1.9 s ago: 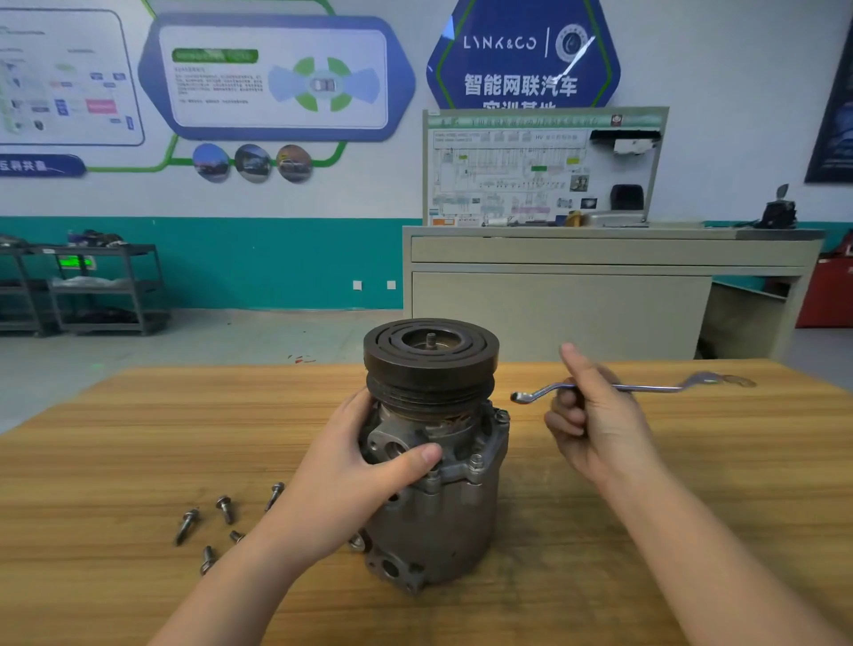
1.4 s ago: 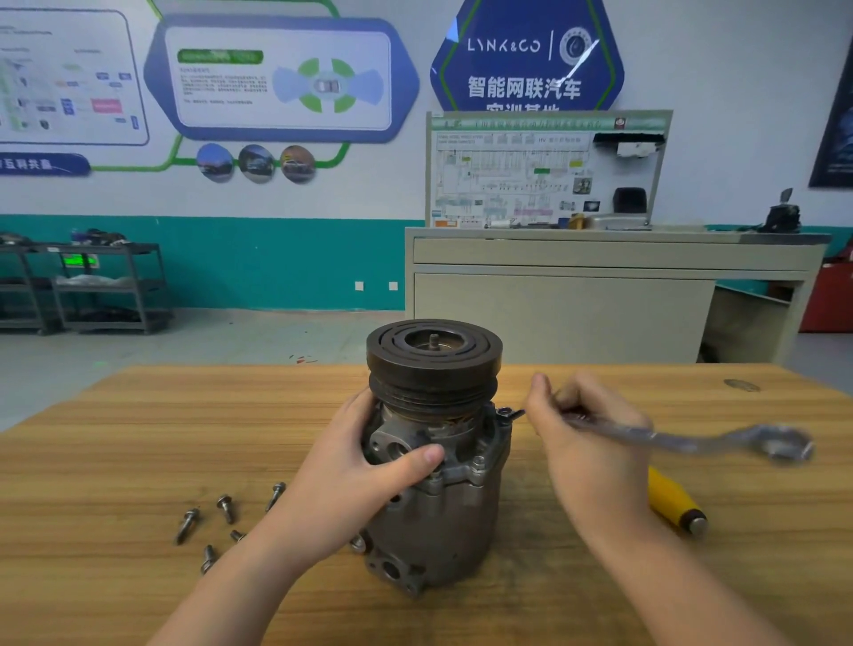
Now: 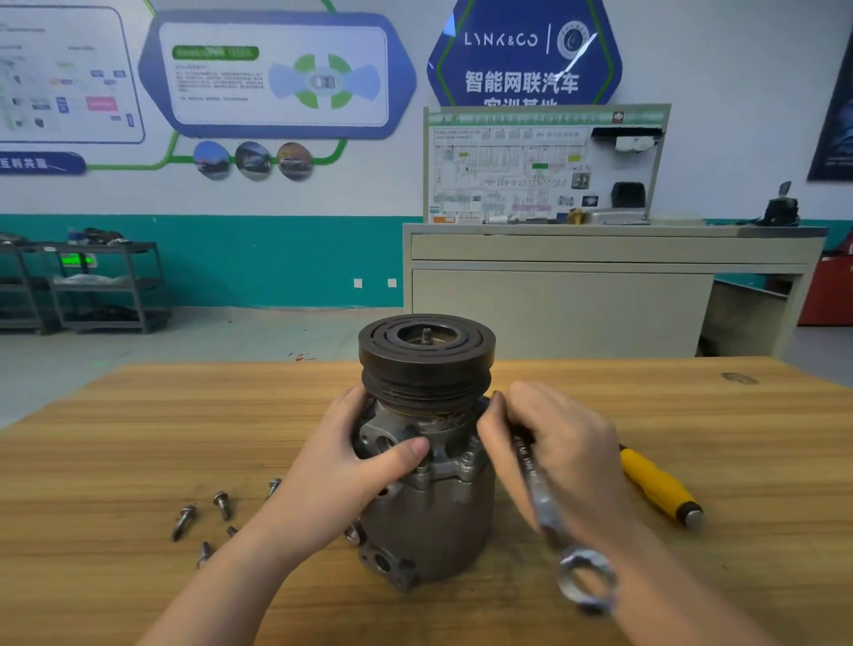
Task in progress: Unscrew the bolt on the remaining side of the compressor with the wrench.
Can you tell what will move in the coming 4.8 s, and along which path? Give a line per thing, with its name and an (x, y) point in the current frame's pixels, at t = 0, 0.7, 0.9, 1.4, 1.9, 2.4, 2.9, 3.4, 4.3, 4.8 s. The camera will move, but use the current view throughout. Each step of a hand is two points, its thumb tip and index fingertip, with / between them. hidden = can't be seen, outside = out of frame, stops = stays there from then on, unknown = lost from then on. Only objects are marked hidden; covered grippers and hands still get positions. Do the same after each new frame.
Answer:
silver offset ring wrench: (536, 480) (596, 394) (627, 393) (540, 482) (586, 387) (643, 391) (637, 393) (634, 389) (566, 486) (619, 390)
right hand: (492, 407)/(518, 441) (536, 365)/(563, 382) (554, 373)/(579, 388) (491, 402)/(519, 437) (529, 372)/(552, 376) (546, 368)/(576, 400) (530, 380)/(586, 397) (554, 375)/(585, 391) (493, 409)/(508, 450) (578, 382)/(575, 377)

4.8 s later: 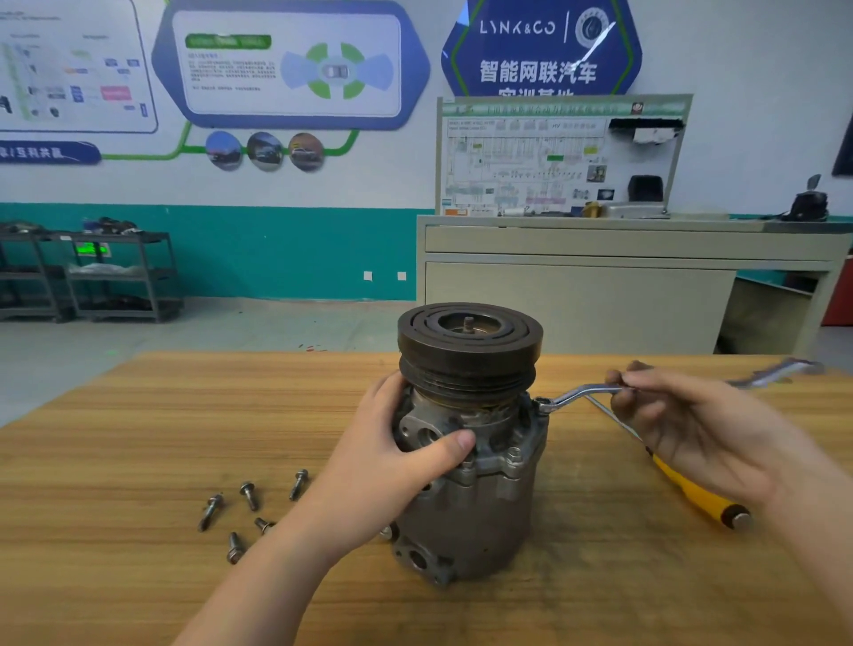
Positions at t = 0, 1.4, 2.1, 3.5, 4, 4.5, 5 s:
silver offset ring wrench: (673, 386) (583, 475) (657, 383) (599, 351) (680, 367) (584, 466) (652, 369)
right hand: (627, 377)/(623, 371) (526, 427)/(546, 419) (646, 367)/(653, 357) (605, 332)/(593, 339) (635, 361)/(626, 359) (546, 429)/(552, 411) (639, 351)/(635, 351)

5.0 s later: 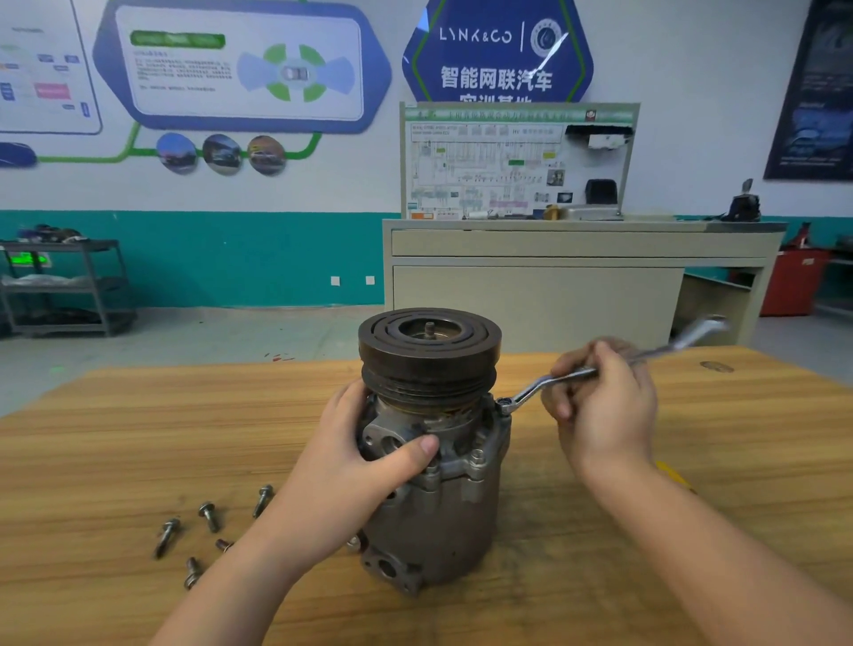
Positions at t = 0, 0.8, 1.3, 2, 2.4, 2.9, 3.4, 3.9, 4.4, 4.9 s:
silver offset ring wrench: (606, 365) (638, 351) (653, 395) (633, 345) (552, 478) (554, 359) (640, 359) (656, 420) (554, 346) (637, 356)
right hand: (594, 349)/(590, 349) (613, 326)/(597, 338) (613, 368)/(618, 365) (616, 332)/(591, 346) (526, 438)/(513, 427) (552, 346)/(548, 356) (630, 330)/(603, 349) (620, 380)/(586, 385) (557, 324)/(550, 341) (590, 333)/(571, 357)

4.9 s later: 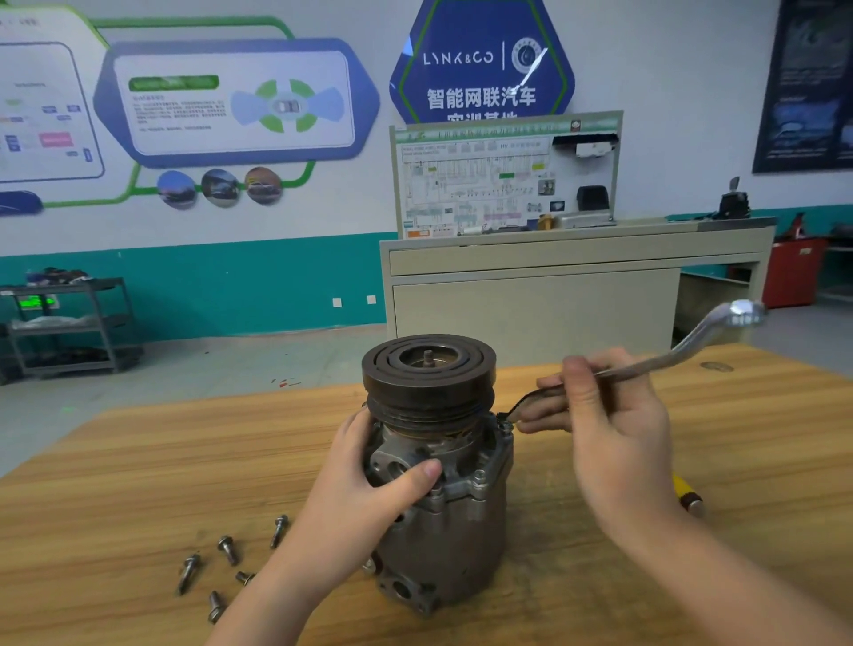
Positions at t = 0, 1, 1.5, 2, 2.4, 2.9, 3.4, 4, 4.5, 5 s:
silver offset ring wrench: (620, 373) (594, 413) (555, 413) (559, 414) (549, 419) (553, 417) (553, 418) (557, 418) (553, 421) (546, 424)
right hand: (575, 354)/(560, 377) (566, 367)/(576, 394) (495, 425)/(492, 426) (502, 422)/(500, 424) (489, 427)/(497, 423) (497, 420)/(498, 423) (494, 422)/(506, 422) (495, 418)/(505, 422) (489, 422)/(502, 419) (501, 428)/(493, 414)

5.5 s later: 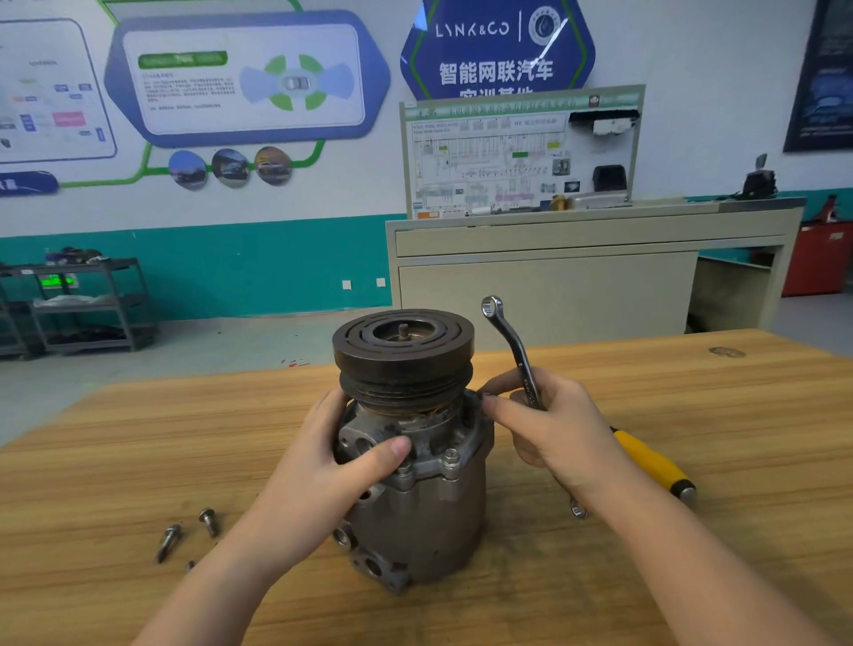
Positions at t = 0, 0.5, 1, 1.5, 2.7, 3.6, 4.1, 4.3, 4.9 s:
silver offset ring wrench: (534, 401) (531, 403) (528, 404) (535, 400) (612, 401) (633, 431) (616, 477) (629, 460) (572, 452)
steel flange bolt: (484, 398) (486, 397) (484, 396) (483, 397) hidden (189, 509) stops
left hand: (408, 445)/(395, 375) (408, 446)/(392, 373) (408, 447)/(395, 373) (410, 446)/(393, 369) (212, 417)/(210, 453) (395, 453)/(397, 374) (401, 440)/(422, 376) (420, 443)/(417, 376) (474, 428)/(343, 400)
right hand: (477, 400)/(483, 400) (471, 400)/(481, 399) (475, 405)/(473, 388) (470, 398)/(485, 393) (629, 334)/(548, 374) (617, 381)/(620, 371) (533, 396)/(527, 420) (594, 388)/(550, 420) (505, 377)/(489, 413)

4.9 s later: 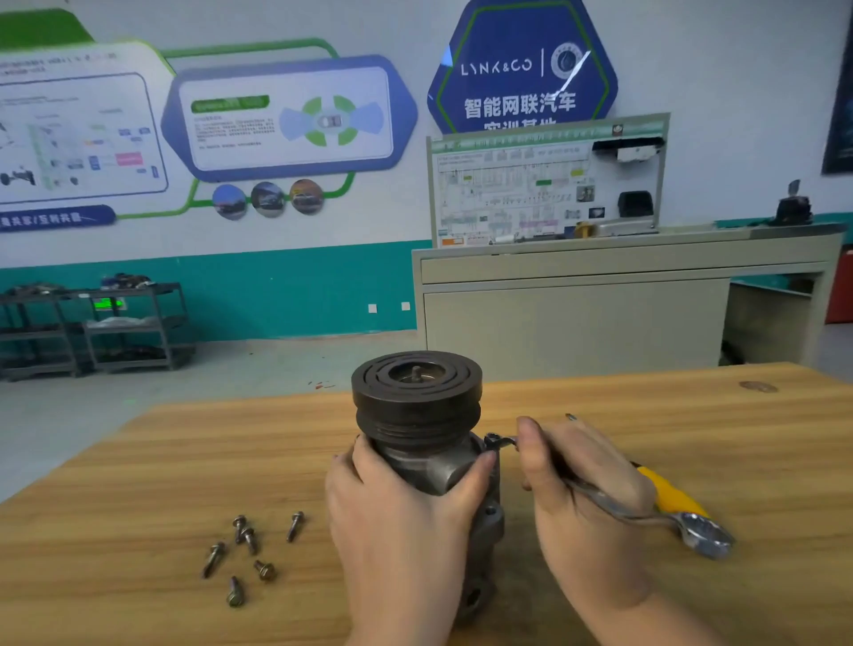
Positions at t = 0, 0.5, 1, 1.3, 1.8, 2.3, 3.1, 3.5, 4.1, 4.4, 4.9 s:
silver offset ring wrench: (586, 489) (558, 513) (628, 443) (571, 424) (633, 454) (599, 486) (573, 416) (619, 417) (573, 496) (631, 461) (602, 417)
left hand: (496, 462)/(375, 430) (484, 481)/(380, 432) (455, 489)/(415, 399) (449, 487)/(411, 401) (471, 478)/(402, 427) (472, 479)/(404, 433) (468, 481)/(403, 430) (470, 484)/(404, 427) (467, 483)/(402, 429) (470, 485)/(396, 421) (466, 485)/(379, 390)
right hand: (524, 417)/(510, 449) (516, 411)/(501, 388) (590, 402)/(566, 387) (536, 390)/(529, 391) (562, 396)/(551, 435) (519, 415)/(543, 466) (544, 378)/(554, 407) (573, 372)/(580, 400) (492, 420)/(527, 473) (551, 390)/(543, 439) (568, 368)/(571, 398)

